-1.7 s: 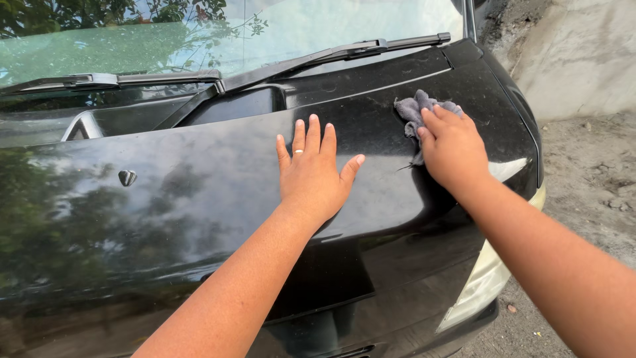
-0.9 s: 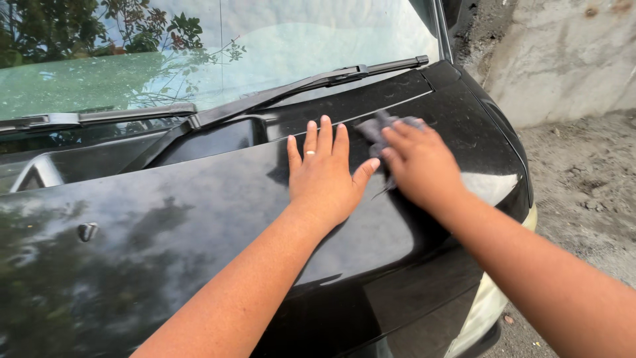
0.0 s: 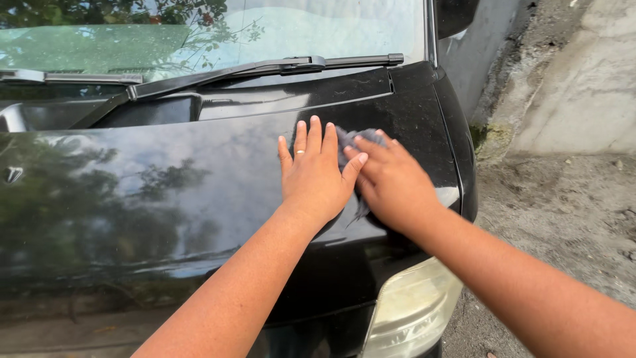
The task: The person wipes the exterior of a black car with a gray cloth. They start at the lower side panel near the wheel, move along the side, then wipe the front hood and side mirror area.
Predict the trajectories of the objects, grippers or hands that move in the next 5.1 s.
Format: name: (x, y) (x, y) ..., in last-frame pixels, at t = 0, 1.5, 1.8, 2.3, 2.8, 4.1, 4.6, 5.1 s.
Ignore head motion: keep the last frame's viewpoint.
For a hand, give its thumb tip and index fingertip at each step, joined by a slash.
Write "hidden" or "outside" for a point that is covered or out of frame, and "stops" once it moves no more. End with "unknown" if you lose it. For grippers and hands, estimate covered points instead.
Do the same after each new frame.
gray cloth: (360, 146) (369, 121) (368, 133) (375, 112) (397, 107) (420, 91) (421, 80) (441, 73)
left hand: (362, 158)/(327, 124) (374, 151)/(338, 117) (375, 143)/(339, 111) (381, 128)/(338, 104) (408, 127)/(361, 110) (426, 109)/(380, 93) (426, 101)/(379, 87) (446, 91)/(404, 79)
right hand: (359, 175)/(351, 151) (371, 137)/(367, 116) (368, 156)/(359, 136) (376, 140)/(362, 121) (401, 126)/(387, 108) (427, 100)/(417, 84) (427, 91)/(419, 75) (446, 88)/(440, 71)

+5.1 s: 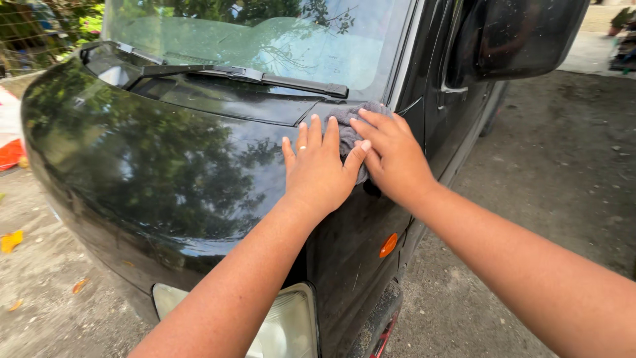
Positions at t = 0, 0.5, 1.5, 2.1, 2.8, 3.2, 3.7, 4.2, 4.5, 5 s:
gray cloth: (356, 123) (362, 130) (402, 108) (422, 77) (479, 43) (501, 38) (527, 32) (527, 26) (517, 25) (532, 12)
left hand: (365, 148)/(329, 118) (365, 152)/(326, 126) (401, 116)/(373, 81) (430, 102)/(395, 56) (461, 91)/(430, 45) (499, 95)/(472, 54) (534, 77)/(493, 38) (536, 64)/(491, 30) (530, 52)/(486, 18) (537, 26)/outside
right hand: (362, 144)/(352, 120) (372, 153)/(365, 125) (392, 138)/(391, 107) (415, 102)/(423, 71) (485, 60)/(483, 37) (499, 60)/(491, 39) (514, 63)/(505, 44) (516, 55)/(507, 35) (500, 52)/(492, 33) (509, 48)/(504, 27)

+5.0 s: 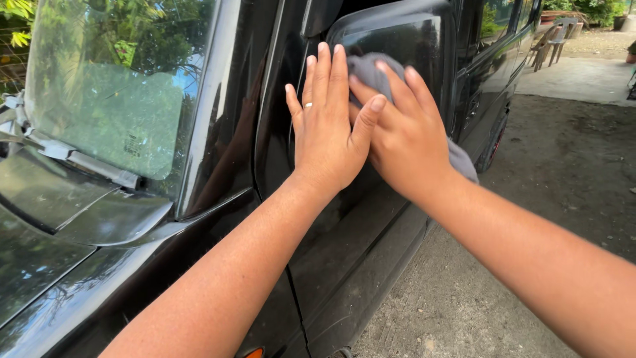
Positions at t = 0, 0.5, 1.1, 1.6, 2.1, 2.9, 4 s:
gray cloth: (378, 82) (437, 33) (456, 46) (458, 107) (406, 120) (386, 117) (405, 72)
left hand: (381, 103)/(336, 50) (426, 92)/(380, 32) (482, 81)/(446, 24) (484, 138)/(476, 88) (499, 176)/(474, 127) (452, 161)/(423, 123) (431, 99)/(408, 76)
right hand: (359, 127)/(345, 102) (437, 65)/(447, 27) (434, 101)/(461, 55) (437, 162)/(439, 131) (410, 158)/(397, 135) (398, 136)/(392, 116) (404, 95)/(404, 72)

